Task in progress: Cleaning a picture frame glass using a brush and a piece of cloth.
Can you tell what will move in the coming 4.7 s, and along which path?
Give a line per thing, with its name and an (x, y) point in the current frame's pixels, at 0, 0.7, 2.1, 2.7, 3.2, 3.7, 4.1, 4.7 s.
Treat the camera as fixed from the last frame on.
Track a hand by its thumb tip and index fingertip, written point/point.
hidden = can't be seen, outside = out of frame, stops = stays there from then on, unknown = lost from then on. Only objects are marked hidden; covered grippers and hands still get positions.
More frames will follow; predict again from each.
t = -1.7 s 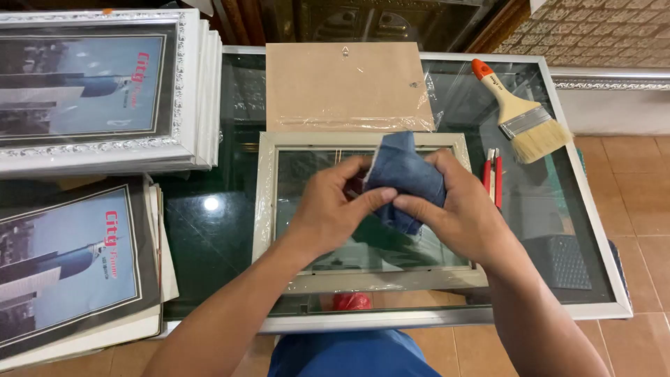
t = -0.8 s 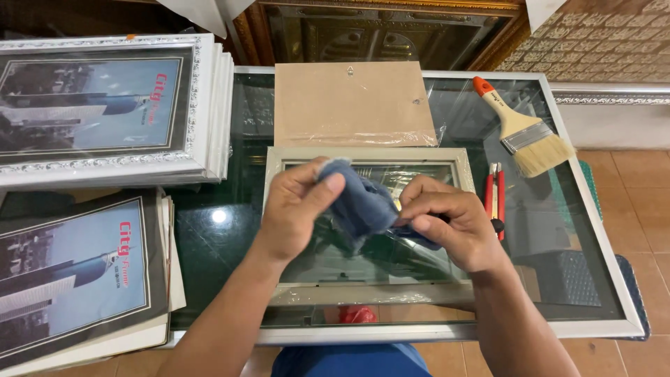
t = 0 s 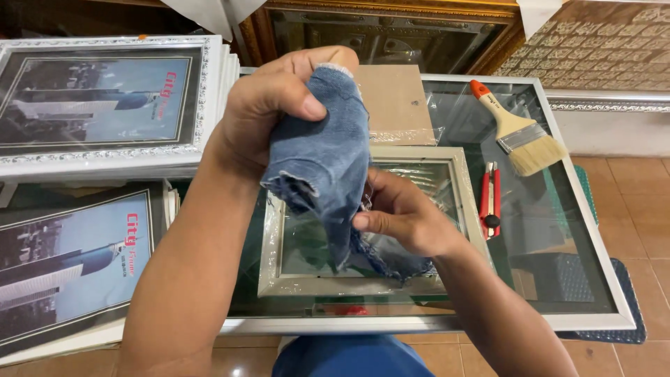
blue denim cloth: (327, 162) (346, 185) (413, 145) (391, 179) (388, 213) (382, 205) (374, 176) (384, 215)
left hand: (315, 112)/(321, 95) (354, 124)/(391, 117) (414, 198)/(403, 105) (366, 190)/(381, 188) (376, 202)/(375, 177) (388, 240)/(380, 161) (383, 178)/(363, 181) (398, 240)/(378, 196)
right hand: (355, 220)/(337, 197) (386, 247)/(382, 227) (434, 115)/(461, 111) (418, 198)/(417, 200) (425, 167)/(414, 144) (390, 198)/(411, 136) (384, 182)/(399, 156) (397, 191)/(395, 157)

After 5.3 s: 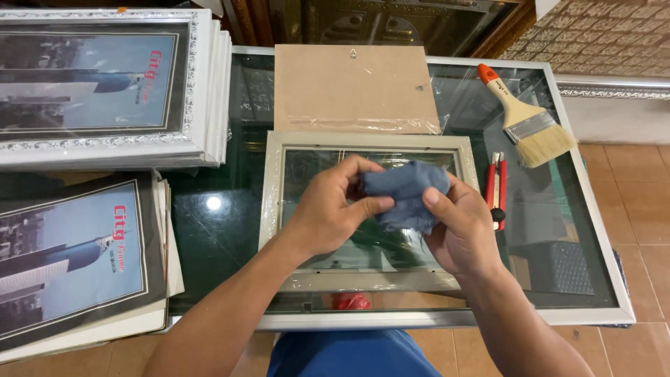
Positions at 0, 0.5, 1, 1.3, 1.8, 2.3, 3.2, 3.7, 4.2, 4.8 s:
blue denim cloth: (406, 194) (395, 191) (384, 178) (438, 174) (299, 168) (451, 162) (452, 175) (396, 211) (325, 237) (308, 162)
left hand: (390, 203)/(382, 175) (384, 183)/(381, 202) (371, 183)/(377, 154) (313, 196)/(301, 163) (277, 211)/(267, 187) (279, 214)/(272, 183) (316, 298)/(274, 204) stops
right hand: (419, 190)/(412, 174) (413, 185)/(416, 171) (393, 200)/(394, 157) (431, 179)/(441, 162) (300, 183)/(315, 172) (449, 177)/(469, 175) (453, 187)/(468, 175) (400, 227)/(409, 202) (344, 260)/(328, 225) (324, 170)/(312, 150)

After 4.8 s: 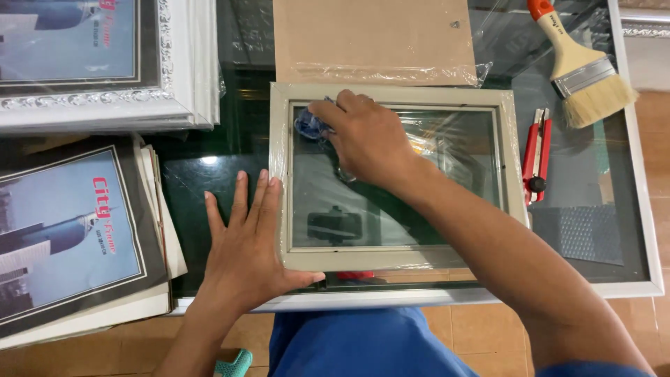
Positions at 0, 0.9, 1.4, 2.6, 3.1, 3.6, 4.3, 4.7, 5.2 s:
blue denim cloth: (312, 124) (357, 127) (386, 162) (380, 134) (491, 151) (380, 181) (452, 186) (319, 221) (358, 212)
right hand: (331, 134)/(316, 110) (383, 133)/(366, 111) (403, 170)/(395, 148) (391, 151)/(399, 141) (493, 161)/(504, 154) (385, 196)/(394, 167) (455, 203)/(464, 175) (333, 253)/(327, 206) (373, 236)/(372, 204)

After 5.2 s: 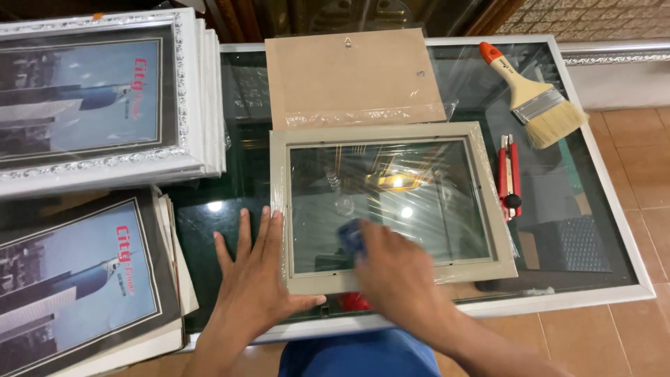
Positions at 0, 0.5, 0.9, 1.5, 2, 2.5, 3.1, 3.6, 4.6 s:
blue denim cloth: (352, 238) (303, 212) (293, 160) (288, 158) (451, 147) (460, 180) (407, 199) (377, 168) (300, 170)
right hand: (367, 258)/(363, 229) (323, 219)/(300, 201) (318, 162)/(293, 146) (311, 165)/(302, 153) (464, 155)/(462, 136) (470, 195)/(468, 164) (416, 212)/(413, 185) (387, 177)/(392, 167) (311, 178)/(292, 155)

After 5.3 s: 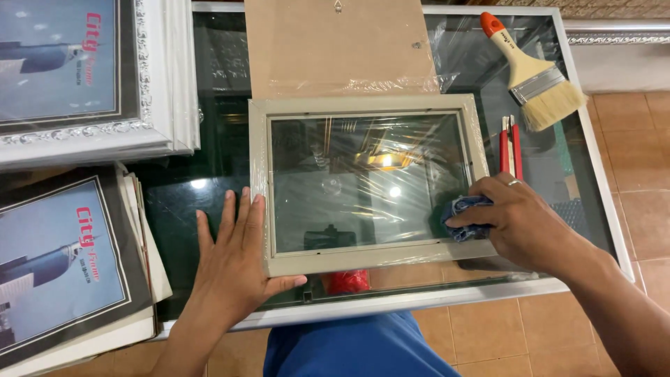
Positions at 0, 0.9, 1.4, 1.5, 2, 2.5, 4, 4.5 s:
blue denim cloth: (468, 217) (471, 206) (301, 207) (360, 189) (309, 171) (458, 155) (286, 177) (285, 158)
right hand: (495, 216)/(452, 224) (502, 205)/(463, 221) (325, 206)/(286, 211) (388, 196)/(349, 182) (323, 190)/(325, 171) (464, 167)/(478, 158) (312, 179)/(279, 169) (291, 171)/(300, 156)

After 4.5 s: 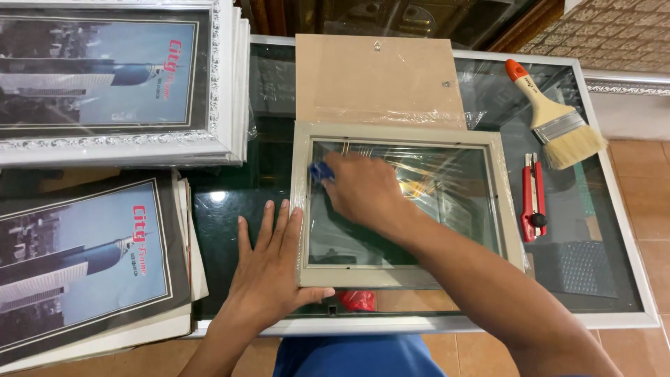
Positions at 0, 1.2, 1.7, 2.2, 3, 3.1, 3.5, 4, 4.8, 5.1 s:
blue denim cloth: (320, 171) (475, 208) (377, 242) (472, 214) (491, 194) (448, 187) (411, 184) (316, 186) (399, 160) (433, 162)
right hand: (326, 183)/(335, 170) (479, 221)/(474, 202) (406, 248)/(364, 234) (482, 227)/(468, 193) (496, 205)/(504, 194) (464, 205)/(465, 200) (415, 194)/(421, 181) (322, 197)/(325, 180) (403, 169)/(415, 165) (440, 171)/(451, 162)

